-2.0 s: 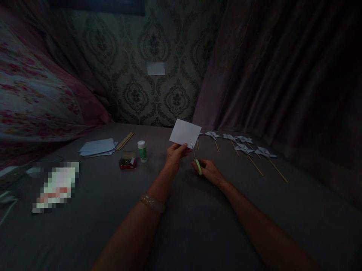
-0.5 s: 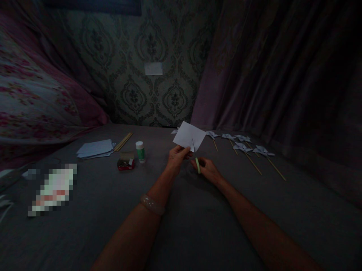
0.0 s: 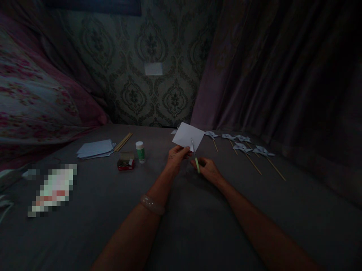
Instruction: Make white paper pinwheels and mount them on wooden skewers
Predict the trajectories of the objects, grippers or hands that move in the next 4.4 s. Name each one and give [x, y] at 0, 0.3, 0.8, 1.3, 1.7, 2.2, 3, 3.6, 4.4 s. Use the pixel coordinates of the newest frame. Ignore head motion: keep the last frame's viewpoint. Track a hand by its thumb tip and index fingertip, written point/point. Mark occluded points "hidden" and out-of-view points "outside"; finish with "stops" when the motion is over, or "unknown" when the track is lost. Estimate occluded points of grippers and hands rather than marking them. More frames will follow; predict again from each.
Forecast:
white paper square: [188, 136] [188, 137] [189, 137] [189, 138] [178, 135] [187, 140] [195, 149] [196, 148] [199, 145]
green-handled scissors: [196, 158] [196, 158] [196, 158] [195, 159] [203, 154] [213, 149] [211, 150] [213, 150] [216, 149]
left hand: [191, 147]/[189, 149] [191, 147]/[189, 148] [190, 147]/[187, 148] [188, 146]/[186, 148] [182, 144]/[179, 146] [181, 148]/[179, 146] [185, 150]/[185, 146] [186, 146]/[184, 147] [194, 151]/[191, 154]
right hand: [190, 162]/[196, 167] [190, 162]/[195, 167] [190, 163]/[194, 167] [190, 162]/[194, 167] [197, 156]/[198, 161] [205, 150]/[206, 156] [202, 153]/[204, 153] [204, 153]/[206, 153] [207, 151]/[209, 152]

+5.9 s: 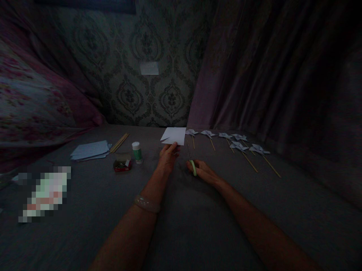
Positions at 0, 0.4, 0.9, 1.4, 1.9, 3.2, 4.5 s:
white paper square: [174, 136] [178, 139] [179, 140] [179, 140] [180, 140] [186, 139] [187, 137]
left hand: [179, 143]/[175, 146] [182, 144]/[178, 147] [183, 144]/[179, 148] [183, 144]/[179, 147] [183, 144]/[179, 147] [188, 147]/[186, 149] [187, 148]/[185, 150]

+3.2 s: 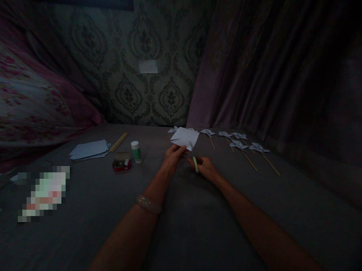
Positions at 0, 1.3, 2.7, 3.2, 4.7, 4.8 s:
white paper square: [185, 138] [186, 136] [186, 139] [191, 150] [196, 143] [195, 142]
green-handled scissors: [195, 159] [194, 158] [214, 148] stops
left hand: [187, 146]/[185, 148] [186, 147]/[184, 148] [183, 148]/[183, 148] [183, 152]/[185, 152] [184, 145]/[183, 149] [190, 147]/[187, 151]
right hand: [187, 161]/[194, 168] [187, 160]/[193, 168] [207, 146]/[206, 152] [207, 147]/[205, 153] [204, 150]/[206, 149] [204, 149]/[206, 150]

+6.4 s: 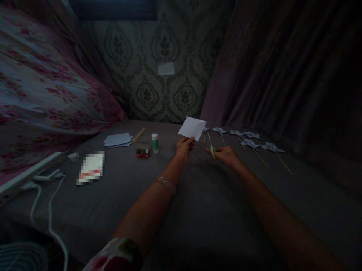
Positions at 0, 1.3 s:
green-handled scissors: [212, 147] [203, 160]
right hand: [206, 150]/[213, 159] [197, 163]/[202, 171]

